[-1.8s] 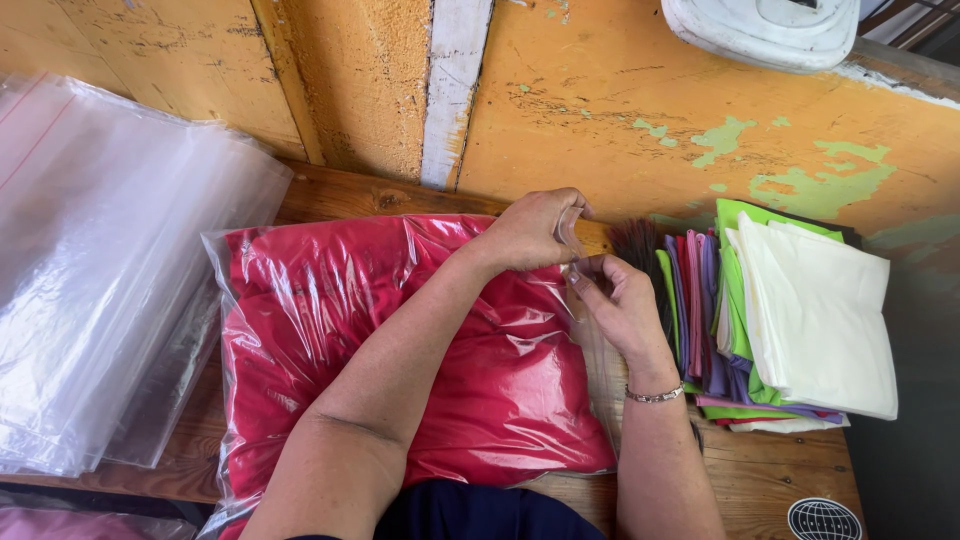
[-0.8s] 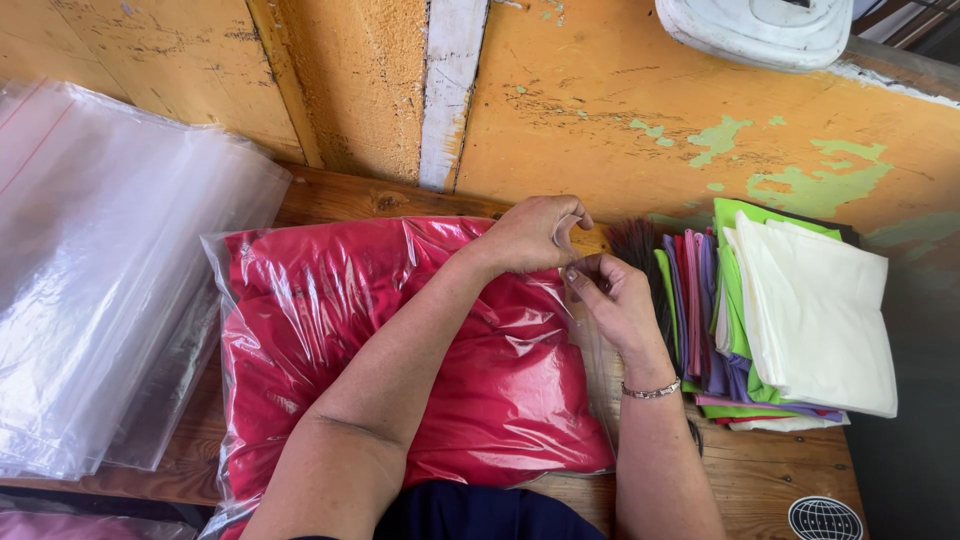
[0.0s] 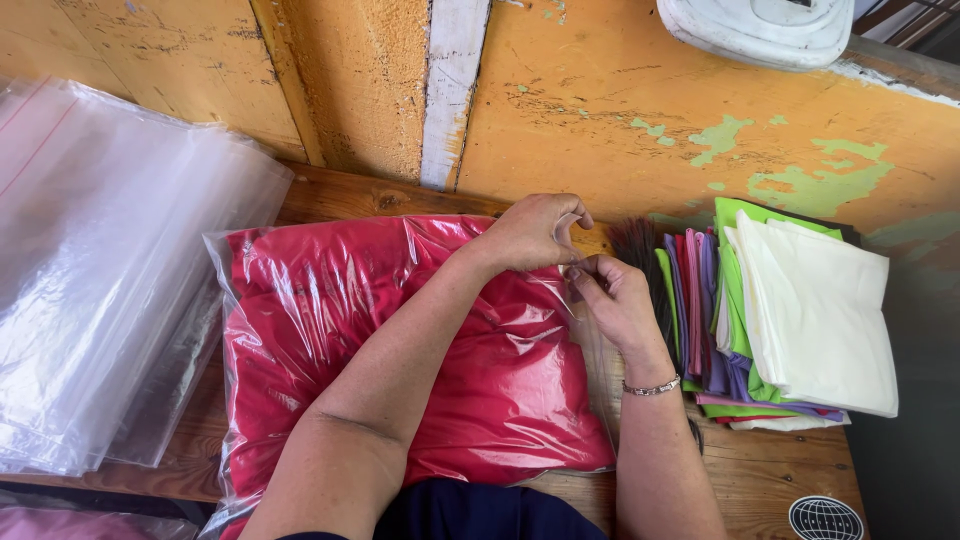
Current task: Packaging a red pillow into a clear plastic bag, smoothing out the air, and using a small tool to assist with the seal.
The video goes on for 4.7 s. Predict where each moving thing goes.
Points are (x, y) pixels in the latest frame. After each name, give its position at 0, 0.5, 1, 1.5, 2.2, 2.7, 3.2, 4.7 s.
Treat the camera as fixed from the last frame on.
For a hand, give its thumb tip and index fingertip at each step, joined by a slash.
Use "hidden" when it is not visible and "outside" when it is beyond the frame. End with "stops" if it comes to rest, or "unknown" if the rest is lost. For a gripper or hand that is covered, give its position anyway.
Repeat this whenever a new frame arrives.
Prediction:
right hand: (569, 273)/(563, 273) (571, 277)/(563, 274) (572, 277)/(580, 278) (574, 283)/(573, 290) (569, 286)/(562, 289) (571, 281)/(564, 290) (576, 281)/(568, 282) (576, 302)/(577, 301)

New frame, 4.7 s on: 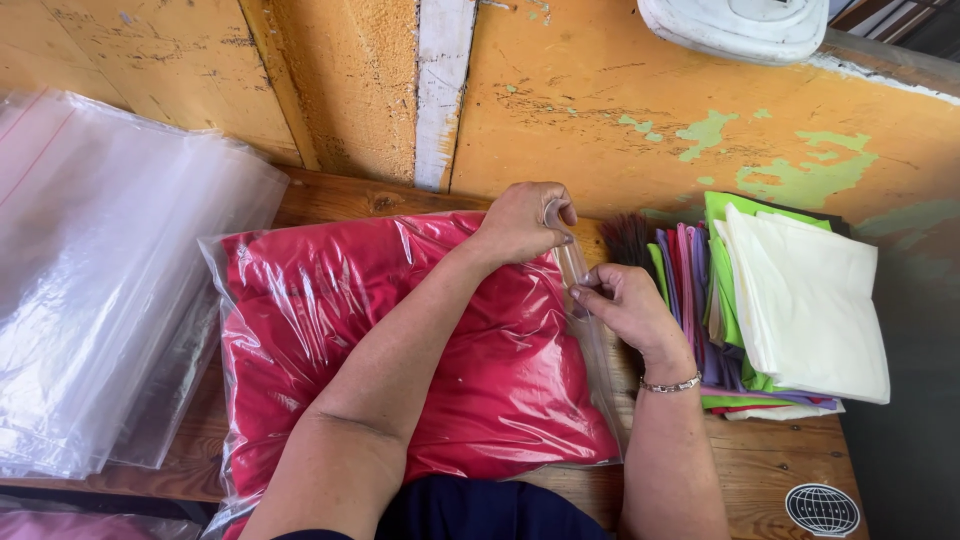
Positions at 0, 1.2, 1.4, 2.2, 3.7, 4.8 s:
left hand: (574, 240)/(574, 223) (575, 240)/(572, 221) (573, 237)/(571, 218) (564, 281)/(566, 274) (560, 295)/(565, 287) (556, 282)/(551, 280)
right hand: (571, 297)/(571, 296) (570, 271)/(566, 277) (568, 275)/(567, 276) (575, 284)/(571, 284) (567, 301)/(567, 297) (564, 311)/(561, 304)

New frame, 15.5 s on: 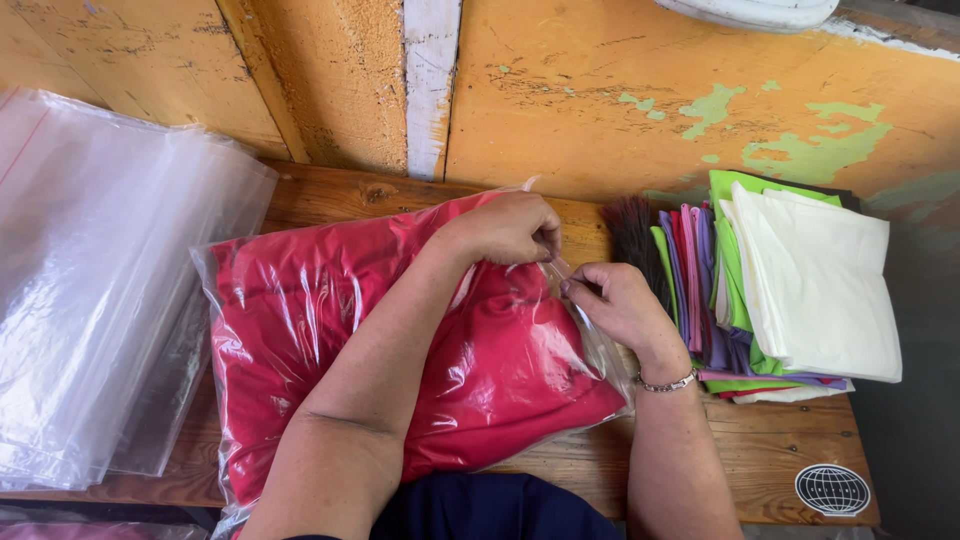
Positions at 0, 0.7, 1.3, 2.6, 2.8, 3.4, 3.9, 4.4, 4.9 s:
left hand: (549, 257)/(554, 259) (550, 270)/(548, 271) (553, 280)/(546, 277) (557, 277)/(541, 273) (556, 275)/(540, 275) (555, 278)/(547, 276) (554, 279)/(553, 278) stops

